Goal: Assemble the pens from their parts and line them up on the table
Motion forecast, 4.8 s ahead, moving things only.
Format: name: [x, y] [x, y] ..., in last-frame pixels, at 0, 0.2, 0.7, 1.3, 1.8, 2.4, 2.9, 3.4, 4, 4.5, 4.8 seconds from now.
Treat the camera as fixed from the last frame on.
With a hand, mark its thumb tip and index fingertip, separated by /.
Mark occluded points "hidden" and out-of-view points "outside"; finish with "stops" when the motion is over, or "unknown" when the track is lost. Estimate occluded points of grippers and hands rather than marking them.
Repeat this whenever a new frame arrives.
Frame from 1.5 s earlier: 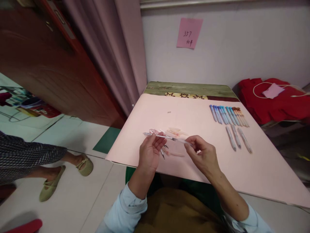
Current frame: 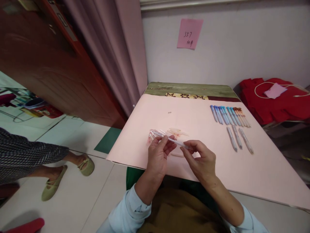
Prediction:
white translucent pen: [173, 140] [173, 141] [175, 142] [177, 143] [179, 144] [176, 142] [174, 144] [175, 141] [190, 133] [232, 130] [226, 130]
left hand: [168, 136]/[165, 138] [169, 136]/[166, 138] [171, 137]/[169, 138] [172, 138]/[170, 139] [176, 139]/[175, 140] [173, 137]/[171, 137] [172, 139]/[172, 140] [175, 138]/[171, 139] [190, 131]/[186, 133] [179, 128]/[175, 129] [154, 131]/[151, 132]
right hand: [185, 148]/[185, 145] [185, 148]/[186, 146] [186, 148]/[187, 146] [187, 151]/[187, 149] [190, 147]/[188, 159] [187, 146]/[185, 155] [180, 150]/[181, 153] [180, 151]/[180, 150] [193, 144]/[192, 143] [231, 139]/[232, 144] [229, 139]/[233, 142]

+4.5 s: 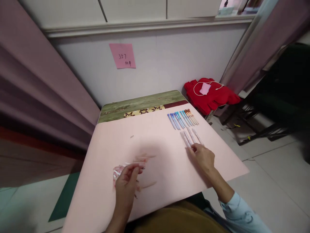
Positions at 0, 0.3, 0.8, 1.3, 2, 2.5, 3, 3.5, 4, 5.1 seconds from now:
white translucent pen: [187, 140] [184, 140] [185, 141] [188, 146] stops
translucent pen barrel: hidden hidden hidden hidden hidden [141, 168] [145, 168] [153, 162] stops
left hand: [139, 167]/[138, 166] [116, 181]/[115, 180] [96, 197]/[95, 193] [119, 204]/[114, 188] [135, 192]/[126, 177] [110, 192]/[109, 185] [110, 187]/[112, 181] [124, 176]/[125, 175] [129, 165]/[130, 165] [135, 166]/[137, 169]
right hand: [189, 148]/[192, 150] [189, 147]/[193, 147] [187, 148]/[189, 147] [150, 192]/[150, 188] [148, 175]/[148, 172] [133, 175]/[138, 174] [144, 172]/[144, 167] [153, 164]/[155, 161] stops

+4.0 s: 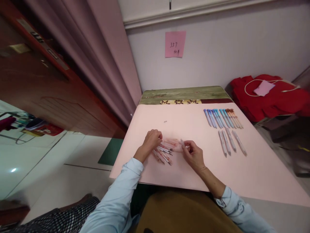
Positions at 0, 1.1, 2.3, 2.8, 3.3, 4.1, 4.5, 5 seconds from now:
translucent pen barrel: [183, 145] [183, 145] [182, 147] [180, 149] [183, 145] [192, 140] stops
white pen refill: hidden hidden [171, 144] [173, 145] [182, 141] [195, 134] stops
left hand: [160, 140]/[162, 140] [165, 143]/[166, 146] [163, 144]/[166, 146] [165, 145]/[169, 146] [175, 141]/[181, 137] [149, 143]/[150, 143] [162, 157]/[165, 152] [162, 157]/[165, 156]
right hand: [184, 146]/[184, 145] [184, 146]/[183, 145] [184, 148]/[182, 147] [182, 150]/[180, 147] [185, 147]/[184, 144] [192, 142]/[193, 140] stops

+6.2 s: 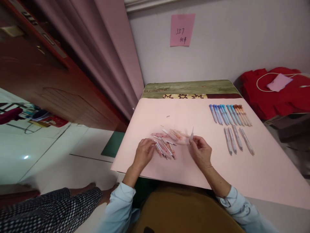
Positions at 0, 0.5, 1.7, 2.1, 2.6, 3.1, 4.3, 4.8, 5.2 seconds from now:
translucent pen barrel: [191, 137] [192, 136] [192, 134] [196, 129] [193, 131] [196, 129] [195, 125] stops
white pen refill: [193, 131] [193, 130] [193, 126] [198, 122] [194, 123] [198, 121] [196, 119] stops
left hand: [154, 146]/[157, 143] [173, 139]/[177, 133] [168, 157]/[170, 158] [160, 160]/[160, 169] [145, 149]/[144, 148] [150, 143]/[152, 144] [169, 118]/[169, 119] [158, 125]/[161, 124] [164, 122]/[165, 123]
right hand: [191, 141]/[192, 139] [191, 140]/[192, 137] [192, 136]/[192, 134] [196, 131]/[197, 129] [194, 132]/[194, 131] [197, 131]/[196, 129] [195, 129]/[195, 127] stops

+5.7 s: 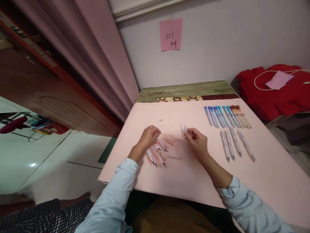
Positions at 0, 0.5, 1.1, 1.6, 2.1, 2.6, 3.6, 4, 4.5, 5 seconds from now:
left hand: [157, 133]/[160, 134] [162, 140]/[161, 141] [163, 141]/[164, 143] [160, 123]/[161, 124] [157, 131]/[159, 131] [164, 145]/[167, 144] [167, 156]/[171, 152] [138, 149]/[140, 149] [153, 158]/[157, 152] [138, 155]/[140, 154]

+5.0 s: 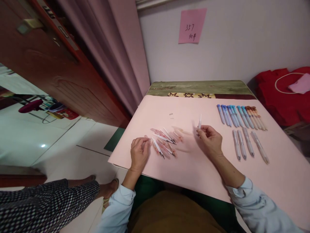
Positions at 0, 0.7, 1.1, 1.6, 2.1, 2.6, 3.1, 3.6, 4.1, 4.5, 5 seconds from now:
translucent pen barrel: [199, 127] [196, 128] [196, 129] [197, 129] [185, 140] [185, 138] [186, 138] [190, 135] [191, 135] [191, 131] [189, 135]
white pen refill: [201, 119] [197, 120] [196, 120] [197, 120] [179, 131] [179, 129] [178, 130] [182, 130] [179, 129] [184, 125] [177, 128]
clear pinkish pen grip section: hidden [160, 145] [155, 140] [156, 136] [171, 122] [170, 122] [170, 123] [173, 125] [166, 124] stops
left hand: [148, 142]/[150, 141] [166, 154]/[169, 155] [158, 140]/[159, 137] [161, 136]/[160, 134] [171, 122]/[171, 121] [170, 121]/[170, 121] [172, 122]/[170, 122] [177, 125]/[172, 125] [169, 122]/[166, 124] [166, 125]/[164, 124] [164, 124]/[164, 124]
right hand: [198, 130]/[199, 128] [196, 131]/[196, 129] [196, 131]/[196, 129] [196, 131]/[196, 129] [186, 141]/[184, 140] [187, 140]/[184, 140] [188, 140]/[186, 138] [189, 136]/[190, 133] [190, 136]/[189, 136] [193, 133]/[191, 134] [191, 135]/[187, 139]

